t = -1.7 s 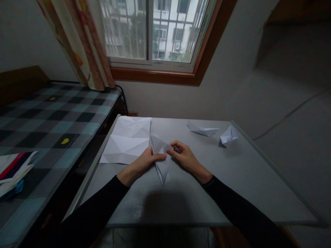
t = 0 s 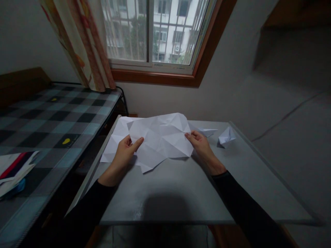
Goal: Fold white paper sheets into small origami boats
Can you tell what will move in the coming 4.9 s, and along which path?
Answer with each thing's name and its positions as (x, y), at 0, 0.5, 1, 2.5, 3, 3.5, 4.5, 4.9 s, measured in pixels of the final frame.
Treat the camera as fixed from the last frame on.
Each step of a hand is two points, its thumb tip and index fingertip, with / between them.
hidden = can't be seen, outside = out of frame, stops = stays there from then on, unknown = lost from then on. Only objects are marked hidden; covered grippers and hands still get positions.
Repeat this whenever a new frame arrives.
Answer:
white origami paper: (160, 140) (132, 142) (125, 143) (129, 140) stops
left hand: (145, 138)/(142, 135) (107, 152)/(102, 166) (136, 158)/(134, 144) (144, 163)/(139, 143) (141, 169)/(140, 147) (141, 166)/(140, 145) (155, 150)/(155, 140) (158, 149)/(158, 145)
right hand: (185, 134)/(187, 135) (153, 119)/(159, 124) (138, 113)/(141, 112) (147, 126)/(145, 118) (141, 124)/(142, 119) (143, 121)/(143, 118) (214, 140)/(224, 132) (221, 142)/(217, 138)

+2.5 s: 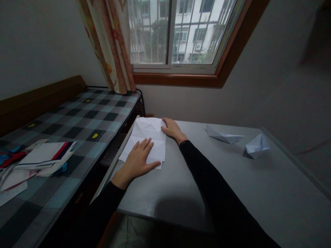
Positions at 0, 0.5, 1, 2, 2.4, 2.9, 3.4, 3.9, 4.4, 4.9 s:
white origami paper boat: (257, 147) (257, 147) (257, 147) (254, 146) (254, 145) (182, 148) (183, 149) (182, 146) (182, 147) (180, 150)
left hand: (158, 163)/(154, 143) (155, 168)/(156, 147) (156, 166)/(155, 145) (170, 151)/(170, 141) (173, 151)/(173, 147) (176, 154)/(175, 141) (172, 144)/(170, 141) (170, 142)/(168, 145) (174, 148)/(174, 148) (176, 152)/(175, 154)
right hand: (163, 127)/(161, 119) (157, 124)/(158, 120) (159, 122)/(159, 119) (239, 147)/(252, 139) (247, 150)/(243, 145) (188, 156)/(185, 150) (186, 160)/(186, 143) (192, 146)/(193, 146) (190, 149)/(191, 149) (187, 151)/(185, 152)

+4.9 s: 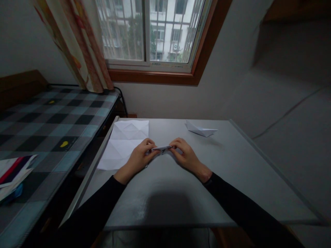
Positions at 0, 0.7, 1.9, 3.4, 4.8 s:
left hand: (159, 151)/(158, 152) (158, 146)/(159, 146) (164, 153)/(162, 142) (156, 144)/(159, 143) (157, 147)/(157, 147)
right hand: (170, 148)/(168, 150) (165, 148)/(165, 142) (167, 149)/(164, 147) (164, 150)/(162, 144) (166, 150)/(166, 150)

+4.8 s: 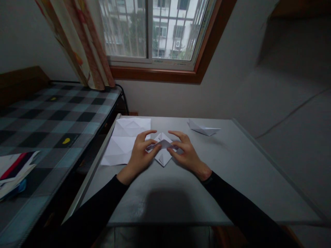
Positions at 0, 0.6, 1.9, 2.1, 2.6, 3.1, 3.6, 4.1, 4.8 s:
white origami paper boat: (163, 149) (166, 146) (164, 143) (164, 141) (163, 142) (165, 162) (166, 161) (170, 155) (168, 145)
left hand: (160, 145)/(160, 146) (163, 147)/(161, 144) (157, 149)/(158, 148) (152, 146)/(154, 139) (154, 146)/(153, 140) (158, 148)/(159, 145) (161, 149)/(159, 144) (167, 155)/(159, 142) (162, 146)/(159, 138)
right hand: (169, 148)/(168, 148) (173, 144)/(173, 138) (169, 150)/(167, 134) (174, 149)/(171, 132) (179, 150)/(171, 144) (164, 159)/(167, 155) (163, 157)/(166, 157) (170, 148)/(172, 149) (179, 138)/(181, 139)

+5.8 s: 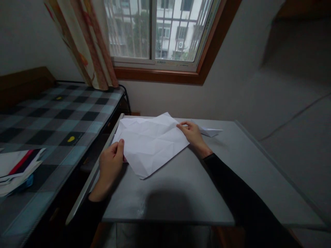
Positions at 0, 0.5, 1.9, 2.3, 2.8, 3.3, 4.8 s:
white origami paper boat: (151, 143) (133, 140) (129, 140) (131, 137) stops
white origami paper boat: (209, 132) (209, 132) (209, 132) (209, 132) (209, 132) hidden (166, 144)
left hand: (123, 141)/(124, 155) (128, 152)/(123, 151) (138, 161)/(135, 146) (138, 155)/(132, 142) (139, 152)/(130, 140) (139, 151)/(131, 141) (161, 143)/(161, 138)
right hand: (176, 125)/(178, 127) (140, 119)/(146, 115) (144, 126)/(143, 119) (153, 155)/(151, 143) (164, 159)/(161, 140) unknown

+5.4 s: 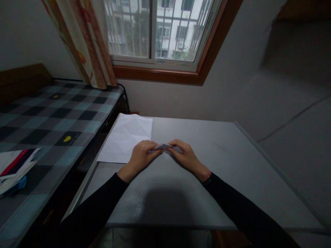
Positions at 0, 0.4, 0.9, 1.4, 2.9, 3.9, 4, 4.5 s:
white origami paper boat: (163, 147) (159, 143) (163, 144) (162, 147) (163, 149) (160, 141) (162, 140) (166, 143)
left hand: (162, 151)/(161, 151) (162, 145)/(161, 143) (163, 147)/(158, 135) (155, 146)/(158, 139) (157, 148)/(160, 136) (156, 139)/(155, 140) (156, 139)/(156, 140) (165, 154)/(160, 138)
right hand: (168, 149)/(167, 148) (168, 148)/(164, 146) (168, 147)/(166, 145) (167, 148)/(164, 146) (168, 147)/(168, 138) (167, 149)/(167, 138) (164, 150)/(164, 141) (171, 144)/(169, 139)

